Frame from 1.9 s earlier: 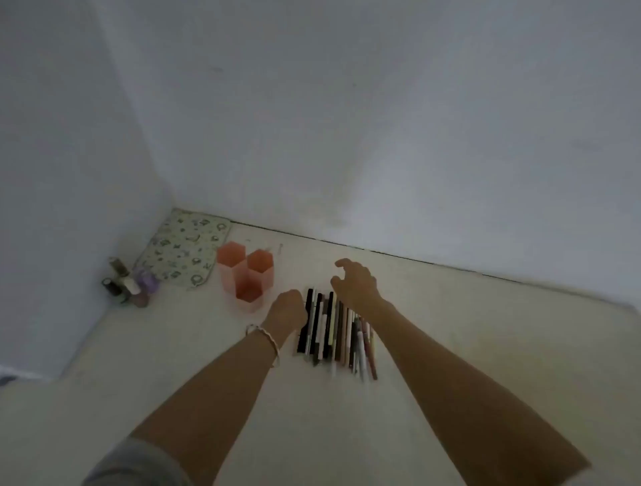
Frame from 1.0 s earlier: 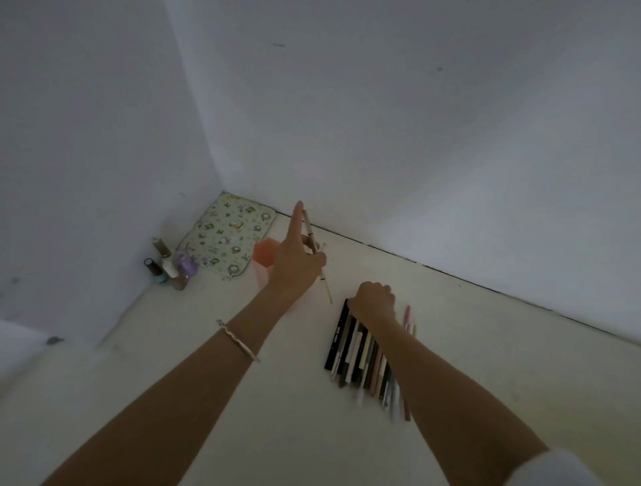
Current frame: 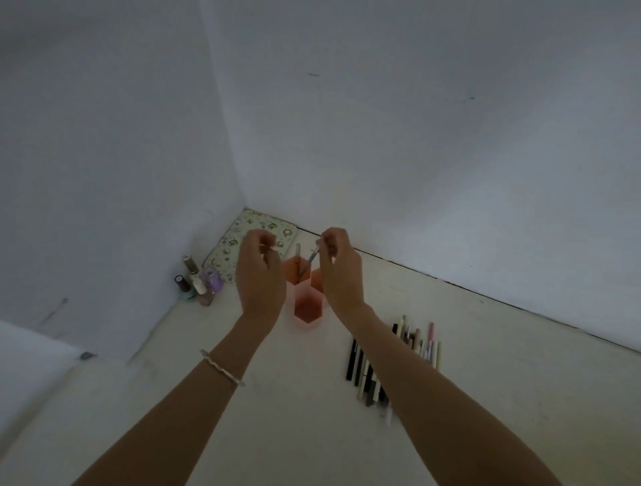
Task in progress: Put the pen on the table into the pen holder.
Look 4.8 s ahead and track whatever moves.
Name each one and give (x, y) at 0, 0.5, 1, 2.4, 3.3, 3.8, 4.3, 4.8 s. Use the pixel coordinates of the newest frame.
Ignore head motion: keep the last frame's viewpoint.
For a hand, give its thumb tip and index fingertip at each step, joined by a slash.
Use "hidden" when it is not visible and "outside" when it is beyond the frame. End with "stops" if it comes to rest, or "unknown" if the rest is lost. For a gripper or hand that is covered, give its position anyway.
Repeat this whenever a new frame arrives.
black pen with white lettering: (352, 359) (363, 313) (357, 271) (289, 278) stops
slim black pen: (359, 366) (359, 366) (363, 356) (298, 272) (298, 272) hidden hidden hidden
slim cream pen: (368, 362) (368, 362) (368, 362) hidden (371, 291) (329, 266) (297, 258) hidden
long black pen: (381, 354) (381, 354) (381, 354) (381, 354) (381, 354) (364, 331) (349, 249) (328, 261)
long yellow pen: (439, 355) (439, 355) (439, 355) hidden hidden (498, 390) (639, 375) (639, 375)
thick brown pen: (439, 417) (439, 417) (439, 417) (439, 417) (439, 417) (475, 391) (506, 401) (539, 440)
left hand: (267, 254)/(276, 242) (356, 333)/(349, 306) (360, 275)/(342, 222) (363, 340)/(357, 324) (375, 279)/(369, 272) (324, 243)/(311, 216) (274, 245)/(270, 230) (319, 264)/(324, 255)
right hand: (322, 242)/(319, 241) (409, 274)/(401, 265) (371, 313)/(377, 322) (418, 283)/(408, 276) (394, 312)/(395, 320) (357, 302)/(365, 315) (373, 231)/(379, 223) (345, 250)/(340, 239)

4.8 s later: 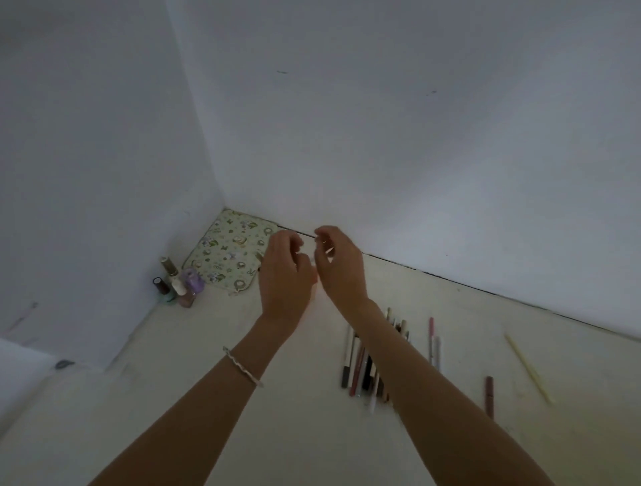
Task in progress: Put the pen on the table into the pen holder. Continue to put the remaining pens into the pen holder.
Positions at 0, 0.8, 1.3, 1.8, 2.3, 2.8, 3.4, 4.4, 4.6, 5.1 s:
long black pen: (304, 255) (285, 271) (285, 271) (285, 271) (285, 271) hidden hidden hidden hidden hidden
white pen with dark green cap: (348, 359) (350, 288) (292, 233) (274, 254) hidden hidden hidden hidden hidden hidden
white pen with dark cap: (355, 361) (355, 361) (358, 284) (302, 233) hidden hidden hidden hidden hidden hidden
dusty red pencil: (358, 370) (358, 370) (358, 370) (358, 370) (358, 370) (366, 323) (343, 277) (281, 251) hidden hidden
pale yellow pen: hidden (378, 354) (378, 354) (378, 354) (378, 354) (378, 354) hidden (308, 229) (280, 255) hidden
silver pen: hidden hidden hidden hidden hidden hidden hidden (303, 343) (303, 343) (312, 318)
thick brown pen: (490, 398) (592, 454) stops
left hand: (296, 258)/(301, 248) (353, 287)/(347, 264) (291, 227)/(271, 196) (243, 250)/(248, 231) (354, 322)/(354, 314) (358, 340)/(352, 332) (348, 296)/(330, 246) (235, 242)/(233, 221) (244, 247)/(249, 229) (309, 329)/(308, 320)
right hand: (322, 243)/(316, 233) (371, 306)/(375, 316) (358, 268)/(359, 278) (316, 223)/(321, 216) (382, 262)/(377, 247) (410, 289)/(401, 280) (359, 316)/(362, 326) (318, 223)/(330, 203) (283, 250)/(283, 235) (359, 280)/(357, 257)

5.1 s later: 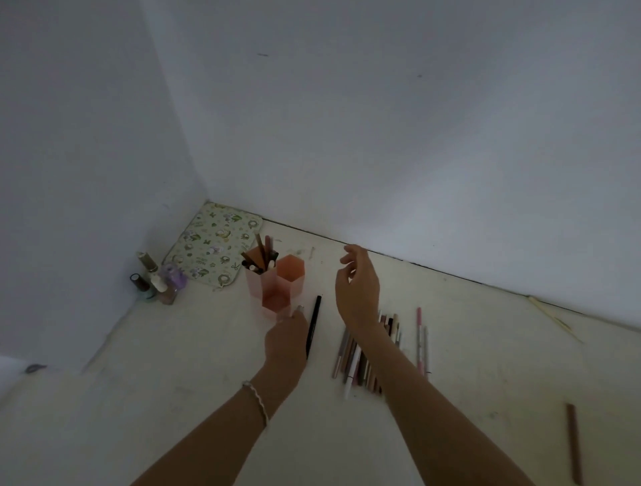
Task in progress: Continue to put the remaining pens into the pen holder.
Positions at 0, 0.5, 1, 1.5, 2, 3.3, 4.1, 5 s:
silver pen: (299, 312) (307, 261) hidden hidden hidden hidden hidden hidden
thick black pen: (312, 326) (310, 351) (307, 221) hidden hidden hidden hidden hidden
slim gray-brown pen: (340, 354) (340, 354) (340, 354) (340, 354) (352, 317) (261, 248) hidden hidden
rose-brown pencil: (347, 356) (347, 356) (347, 356) (347, 356) (347, 356) (279, 236) hidden hidden
left hand: (296, 323)/(296, 314) (314, 270)/(299, 222) (252, 249)/(257, 239) (270, 254)/(277, 248) (342, 325)/(339, 312) (224, 244)/(219, 213) (353, 333)/(347, 320) (324, 294)/(325, 283)
right hand: (347, 272)/(345, 249) (315, 311)/(317, 290) (317, 217)/(336, 189) (321, 252)/(311, 224) (399, 285)/(391, 266) (291, 217)/(288, 211) (409, 282)/(397, 274) (395, 283)/(387, 275)

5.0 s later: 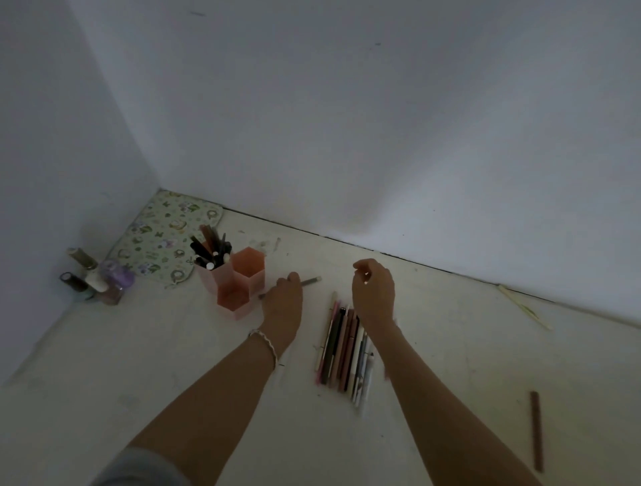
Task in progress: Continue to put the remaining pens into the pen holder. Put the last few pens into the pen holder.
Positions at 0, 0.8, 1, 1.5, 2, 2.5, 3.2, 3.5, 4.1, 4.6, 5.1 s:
gray pen with silver end: (299, 285) (188, 188) (189, 216) hidden hidden hidden hidden hidden hidden hidden hidden
thin cream pen with bands: (327, 331) (296, 258) (278, 229) (191, 242) hidden hidden hidden hidden hidden hidden hidden
slim white pen: (307, 379) (307, 379) (307, 379) (307, 379) (294, 319) (280, 256) hidden hidden hidden hidden hidden
lilac pen with dark tip: hidden hidden hidden (284, 358) (284, 358) (299, 355) (250, 211) (196, 235) hidden hidden hidden
pink and silver pen: (329, 336) (329, 336) (329, 336) (329, 336) (329, 336) (329, 336) (329, 336) (329, 336) (308, 301) (285, 265) (201, 221)
black pen with cream cap: hidden (326, 344) (326, 344) (326, 344) (326, 344) (326, 344) (326, 344) (326, 344) (326, 344) (319, 344) (291, 238)
left hand: (287, 288)/(289, 276) (199, 193)/(142, 142) (195, 219)/(165, 182) (162, 236)/(168, 213) (283, 327)/(277, 295) (289, 265)/(285, 228) (189, 243)/(188, 228) (168, 243)/(173, 220) (298, 311)/(296, 297) (290, 266)/(288, 263) (201, 222)/(185, 182)
right hand: (362, 275)/(354, 266) (330, 225)/(331, 230) (329, 201)/(337, 190) (226, 226)/(225, 222) (345, 256)/(334, 246) (318, 302)/(318, 291) (299, 186)/(307, 176) (213, 220)/(213, 216) (358, 268)/(352, 259) (326, 302)/(330, 315) (322, 210)/(322, 211)

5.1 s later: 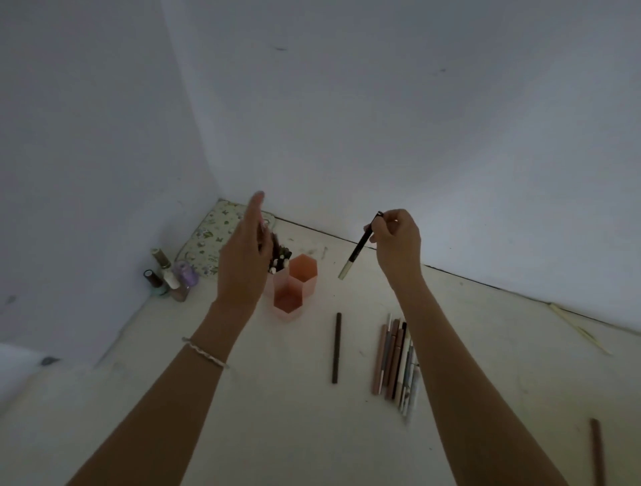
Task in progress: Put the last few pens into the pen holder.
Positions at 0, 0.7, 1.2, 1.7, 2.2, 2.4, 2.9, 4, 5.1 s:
pink and silver pen: (266, 228) (275, 240) (279, 245) hidden hidden hidden hidden hidden hidden
black pen with cream cap: (361, 246) (273, 258) hidden hidden hidden hidden hidden hidden hidden
dark olive-brown pencil: (337, 348) (337, 348) (339, 317) (354, 297) (266, 229) (259, 222) hidden hidden hidden
gray pen with clear cap: (385, 351) (385, 351) (385, 351) (381, 353) (377, 236) (347, 224) (298, 223) hidden hidden
dusty pink pencil: (379, 360) (379, 360) (379, 360) (379, 360) (379, 360) (379, 360) (379, 360) (370, 273) (309, 255)
reddish-brown pencil: (389, 361) (389, 361) (389, 361) (389, 361) (389, 361) (389, 361) hidden (388, 362) (316, 257)
left hand: (269, 229)/(259, 194) (255, 249)/(260, 229) (334, 325)/(329, 305) (356, 290)/(354, 257) (261, 225)/(251, 197) (259, 225)/(255, 201) (224, 238)/(221, 210) (368, 287)/(369, 248) (341, 287)/(339, 283)
right hand: (378, 222)/(378, 222) (285, 252)/(278, 244) (411, 273)/(402, 262) (388, 311)/(392, 319) (415, 200)/(413, 191) (392, 195)/(389, 186) (328, 200)/(325, 190) (394, 319)/(403, 328) (379, 269)/(379, 254)

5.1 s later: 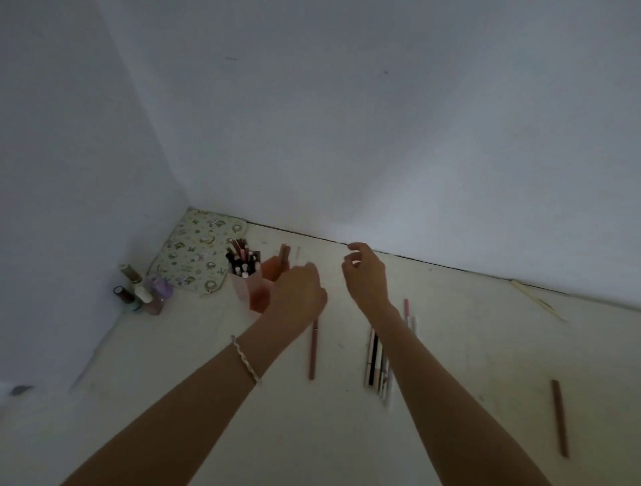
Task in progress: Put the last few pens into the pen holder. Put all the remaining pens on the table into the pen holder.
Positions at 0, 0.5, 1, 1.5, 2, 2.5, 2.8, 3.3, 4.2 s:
reddish-brown pencil: (314, 349) (323, 324) (293, 250) (279, 268) (279, 268) (279, 268) (279, 268) hidden hidden
pale pinkish cream pen: (379, 364) (389, 351) (382, 301) (321, 255) (294, 256) (294, 256) (294, 256) hidden hidden
thin white pen with bands: (368, 359) (368, 359) (368, 359) (368, 359) (368, 359) (357, 323) (352, 306) (299, 239) hidden
black pencil: (374, 360) (374, 360) (374, 360) (374, 360) (374, 360) (374, 360) (374, 360) (350, 291) hidden
left hand: (313, 284)/(310, 280) (325, 316)/(324, 297) (295, 248)/(294, 220) (264, 222)/(265, 211) (329, 280)/(334, 273) (362, 334)/(359, 315) (352, 300)/(346, 275) (288, 230)/(283, 187) (276, 244)/(284, 223)
right hand: (348, 263)/(347, 249) (384, 307)/(397, 319) (387, 271)/(384, 276) (354, 232)/(354, 227) (375, 263)/(370, 244) (418, 309)/(405, 300) (394, 307)/(391, 311) (364, 254)/(365, 258) (329, 253)/(329, 233)

